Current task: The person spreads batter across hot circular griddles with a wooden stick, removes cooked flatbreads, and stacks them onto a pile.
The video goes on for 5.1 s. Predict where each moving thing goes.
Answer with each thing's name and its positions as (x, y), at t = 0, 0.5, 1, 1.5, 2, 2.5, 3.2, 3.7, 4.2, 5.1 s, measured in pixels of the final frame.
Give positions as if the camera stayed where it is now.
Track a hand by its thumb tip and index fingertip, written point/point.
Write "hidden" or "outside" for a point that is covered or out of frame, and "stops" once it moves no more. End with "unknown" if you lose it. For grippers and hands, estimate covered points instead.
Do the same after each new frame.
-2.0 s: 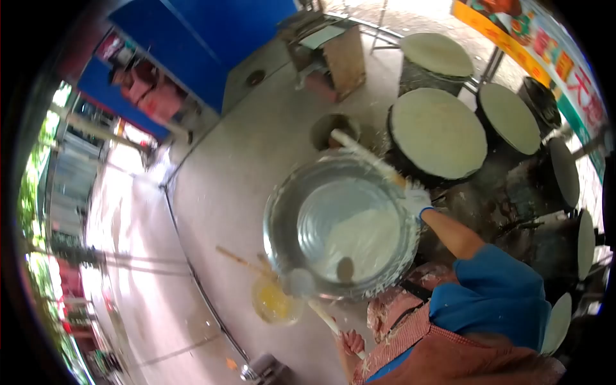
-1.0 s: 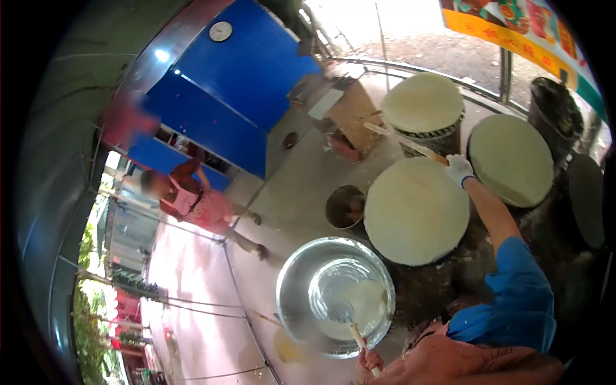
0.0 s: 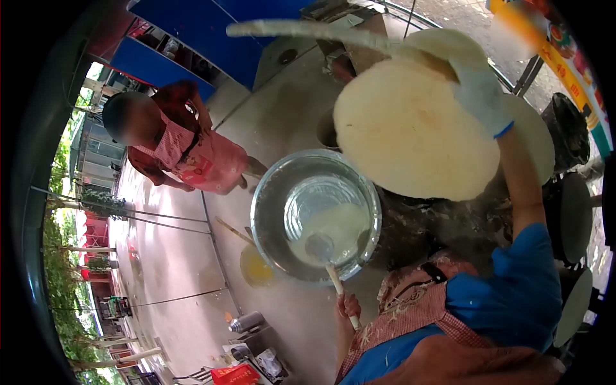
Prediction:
long flat wooden spreader stick: (346, 37) outside (422, 69) (382, 125) (346, 234) (362, 250) (250, 200) (348, 239) (478, 214) (459, 139)
metal ladle with wooden handle: (334, 277) (367, 260) (379, 249) (349, 268) (326, 268) (326, 266) (170, 300) (266, 278) (413, 205) (387, 80)
round thin flatbread: (414, 130) (461, 31) (449, 51) stops
left hand: (342, 295)/(344, 284) (381, 276)/(382, 270) (392, 250)/(399, 252) (362, 281)/(368, 285) (335, 271)/(333, 272) (327, 264)/(329, 269) (186, 317)/(192, 300) (278, 298)/(279, 317) (405, 213)/(412, 215) (392, 126)/(380, 101)
right hand: (451, 80)/(448, 56) outside (461, 69)/(461, 69) (439, 125)/(434, 120) (379, 232)/(385, 223) (383, 258)/(391, 250) (355, 226)/(358, 199) (410, 273)/(413, 264) (508, 267)/(512, 263) (465, 166)/(465, 163)

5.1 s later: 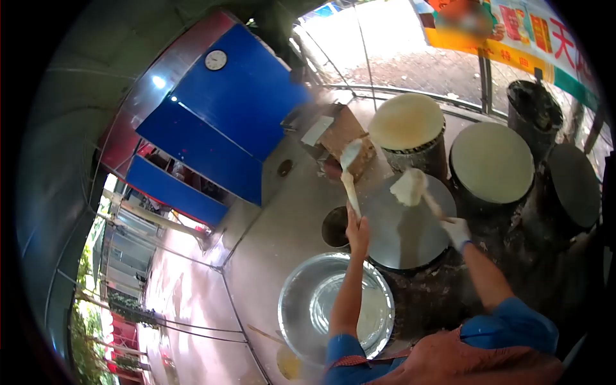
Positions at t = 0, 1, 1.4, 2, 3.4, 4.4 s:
long flat wooden spreader stick: (430, 202) (410, 205) (401, 209) (421, 195) (463, 225) (431, 250)
metal ladle with wooden handle: (349, 186) (372, 288) (373, 310) (379, 322) (359, 354) (353, 364)
left hand: (365, 222)/(350, 205) (382, 319)/(369, 307) (393, 333)/(378, 328) (392, 335)/(381, 332) (375, 374)/(365, 367) outside/(364, 376)
right hand: (443, 223)/(443, 220) (440, 222)/(441, 221) (439, 214)/(443, 216) (443, 199)/(444, 201) (500, 250)/(496, 251) (449, 274)/(452, 270)

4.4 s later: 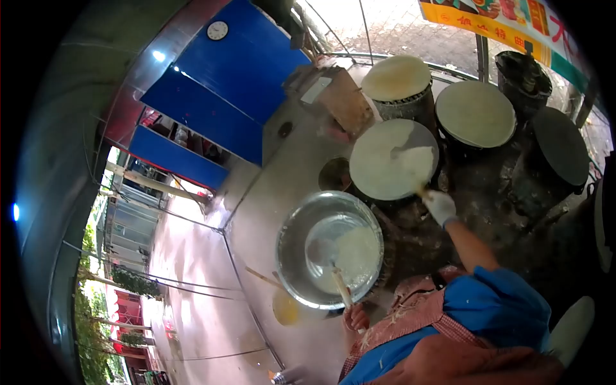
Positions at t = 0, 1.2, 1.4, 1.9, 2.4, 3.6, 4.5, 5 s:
long flat wooden spreader stick: (411, 175) (422, 155) (419, 153) (426, 141) (416, 173) (442, 150) outside (378, 5)
metal ladle with wooden handle: (340, 281) (356, 270) (349, 276) (358, 221) (392, 188) (386, 244) (431, 190) (432, 181)
round thin flatbread: (475, 114) (475, 114) (475, 114) (475, 114) (475, 114) (475, 114) (481, 38) (423, 37)
left hand: (346, 309)/(350, 296) (363, 287)/(363, 293) (354, 300)/(358, 295) (360, 234)/(362, 230) (394, 199)/(397, 205) (379, 258)/(390, 251) (431, 207)/(439, 196) (435, 193)/(440, 181)
right hand: (430, 199)/(433, 197) (440, 178)/(440, 179) (442, 172)/(443, 173) (451, 161)/(454, 162) (444, 195)/(446, 192) (470, 166)/(473, 160) (477, 8)/(475, 6) (399, 5)/(398, 4)

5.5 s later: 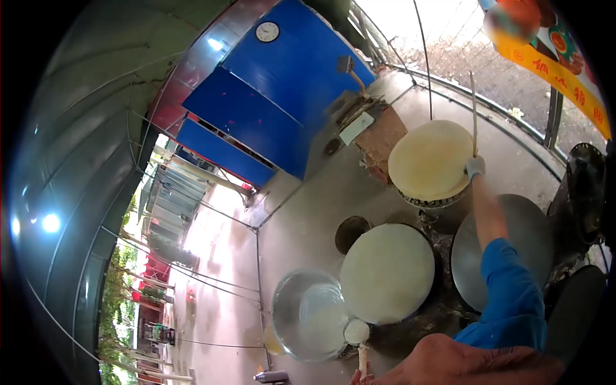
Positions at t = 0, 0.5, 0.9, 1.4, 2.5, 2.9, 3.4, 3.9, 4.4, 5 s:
long flat wooden spreader stick: (474, 116) (393, 256) (318, 336) (324, 347) (289, 357) (317, 361) (453, 373) (536, 296) (541, 275) (532, 277)
metal ladle with wooden handle: (362, 353) (329, 359) (311, 353) (312, 351) (249, 360) (263, 360) (398, 358) (497, 257) (475, 204) (439, 268)
left hand: (361, 360)/(373, 352) (329, 372)/(335, 363) (314, 358)/(315, 356) (314, 352)/(314, 355) (251, 369)/(253, 371) (266, 369)/(264, 373) (387, 361)/(390, 366) (492, 274)/(495, 253) (468, 247)/(463, 220) (424, 299)/(427, 279)
right hand: (468, 154)/(468, 158) (433, 209)/(435, 205) (328, 327)/(333, 322) (337, 356)/(346, 352) (315, 374)/(321, 370) outside/(353, 383) outside (530, 341)/(536, 333) (530, 308)/(531, 302) (520, 305)/(520, 300)

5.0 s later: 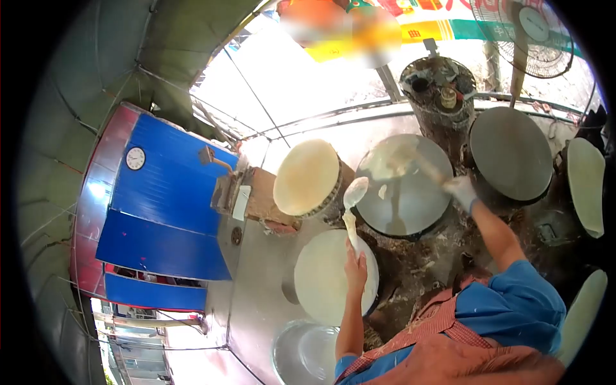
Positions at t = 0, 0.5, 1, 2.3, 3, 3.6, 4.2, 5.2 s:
long flat wooden spreader stick: (426, 167) (406, 180) (404, 141) (387, 184) (421, 241) (439, 199) (451, 189) (424, 188)
metal ladle with wooden handle: (350, 223) (354, 245) (390, 274) (405, 303) (381, 338) (386, 335) (409, 306) (395, 295)
left hand: (364, 253)/(350, 237) (374, 271)/(364, 259) (407, 301)/(404, 288) (413, 321)/(418, 320) (388, 371)/(387, 355) (396, 367)/(396, 351) (415, 335)/(417, 340) (400, 323)/(400, 333)
right hand: (439, 188)/(437, 188) (443, 177)/(444, 179) (433, 151)/(436, 154) (422, 164)/(425, 163) (450, 261)/(450, 255) (459, 228)/(459, 227) (472, 215)/(475, 216) (455, 209)/(453, 208)

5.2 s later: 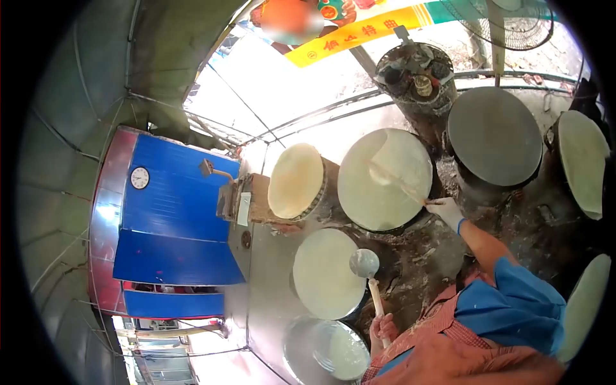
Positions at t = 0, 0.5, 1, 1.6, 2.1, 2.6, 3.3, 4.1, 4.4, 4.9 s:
long flat wooden spreader stick: (399, 184) (414, 153) (409, 203) (467, 227) (570, 186) hidden hidden hidden hidden hidden
metal ladle with wooden handle: (374, 291) (359, 256) (380, 223) (444, 271) (525, 252) (539, 231) (571, 308) (527, 291) (542, 283) (555, 308)
left hand: (380, 317)/(380, 327) (363, 275)/(364, 278) (383, 230)/(384, 240) (436, 284)/(444, 287) (514, 259)/(508, 268) (528, 235)/(528, 244) (560, 314)/(563, 322) (513, 301)/(521, 304) (530, 289)/(525, 298) (543, 310)/(545, 318)
right hand: (432, 202)/(432, 201) (439, 171)/(444, 173) (438, 223)/(442, 219) (499, 272)/(506, 259) (591, 222)/(595, 214) unknown

